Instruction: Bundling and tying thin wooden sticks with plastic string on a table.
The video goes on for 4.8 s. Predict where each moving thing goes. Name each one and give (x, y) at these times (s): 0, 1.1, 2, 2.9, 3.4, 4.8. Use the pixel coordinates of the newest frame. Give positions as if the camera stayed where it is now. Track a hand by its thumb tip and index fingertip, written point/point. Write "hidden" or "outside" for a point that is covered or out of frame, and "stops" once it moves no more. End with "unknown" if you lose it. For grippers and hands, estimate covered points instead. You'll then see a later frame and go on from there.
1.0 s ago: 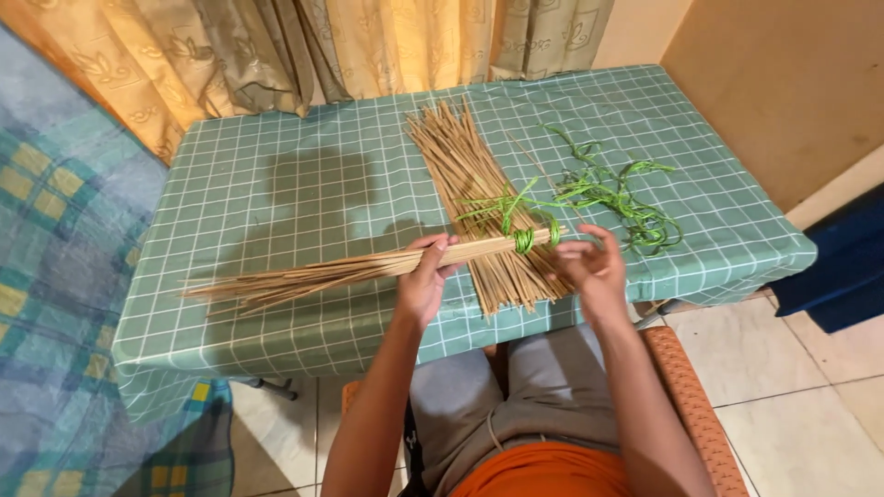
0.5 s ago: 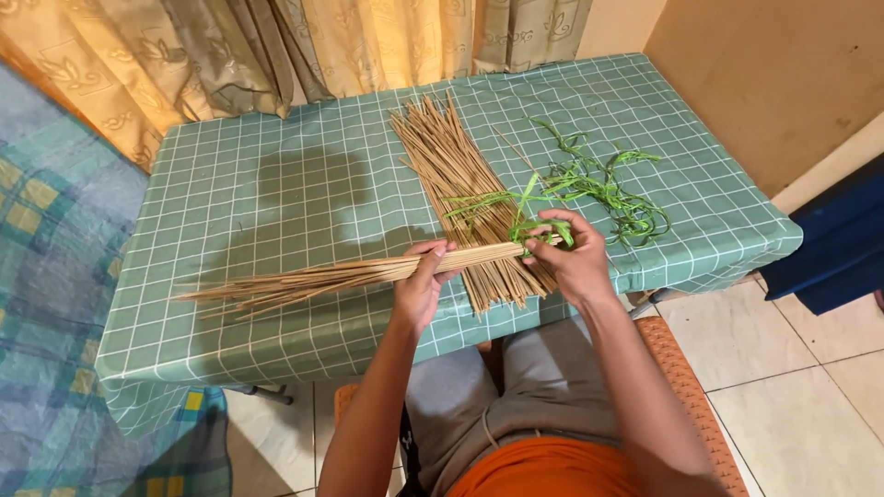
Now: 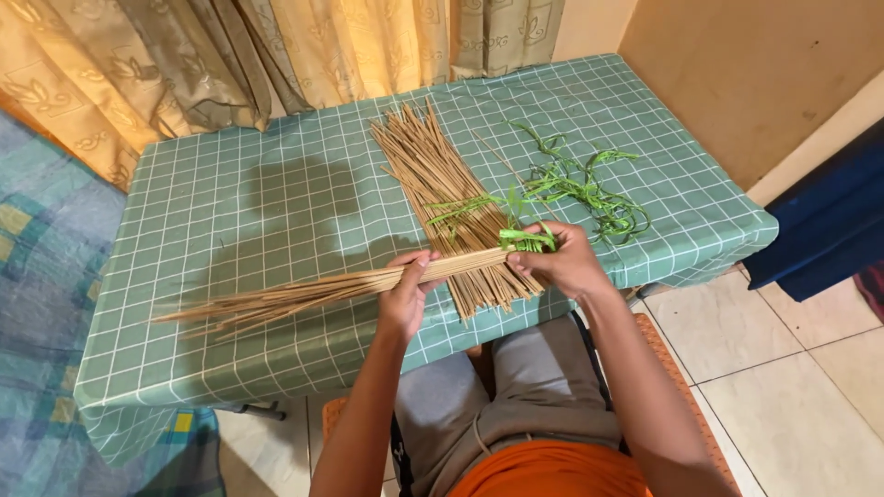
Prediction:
bundle of thin wooden sticks: (352, 283) (354, 284) (362, 269) (443, 210) hidden hidden
green plastic string: (514, 229) (491, 196) hidden hidden hidden hidden
left hand: (423, 258)/(424, 252) (417, 260)/(417, 257) (413, 254)/(420, 263) (448, 241)/(446, 233) (465, 249)/(463, 237) (392, 232)/(421, 231)
right hand: (514, 262)/(519, 237) (495, 205)/(495, 202) (440, 290)/(434, 263) (497, 238)/(511, 228) (492, 246)/(506, 243) (477, 261)/(490, 264)

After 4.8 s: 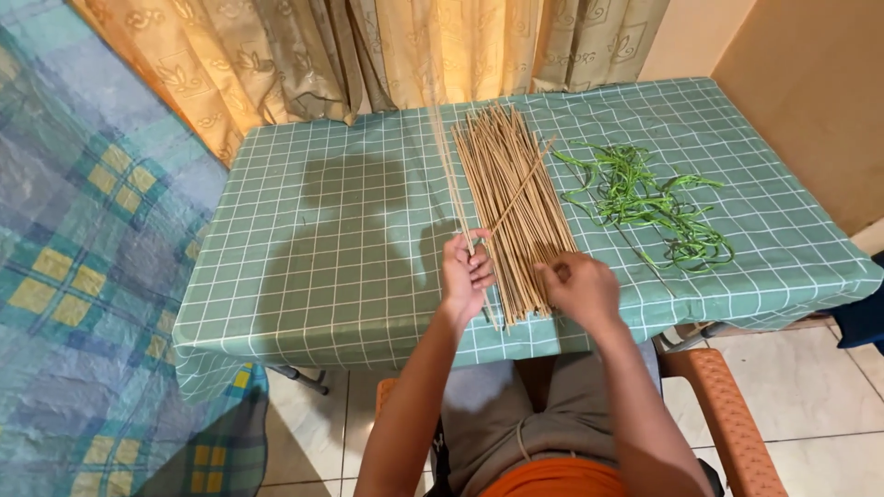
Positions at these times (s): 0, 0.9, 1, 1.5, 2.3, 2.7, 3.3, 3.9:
small bunch of thin wooden sticks: (454, 200) (471, 222) (464, 222) (487, 236) (493, 211) (469, 220) (446, 205) (463, 193)
single thin wooden stick: hidden hidden hidden hidden (525, 246) (475, 230) hidden hidden
left hand: (459, 230)/(487, 233) (492, 238)/(497, 240) (483, 237)/(485, 246) (498, 255)/(506, 255) (503, 254)/(523, 261) (486, 246)/(503, 258) (457, 237)/(482, 238) (476, 247)/(494, 237)
right hand: (538, 269)/(551, 274) (549, 278)/(552, 277) (548, 279)/(550, 277) (542, 264)/(546, 259) (532, 265)/(537, 262) (503, 291)/(515, 285) (511, 317)/(515, 300) (559, 283)/(568, 285)

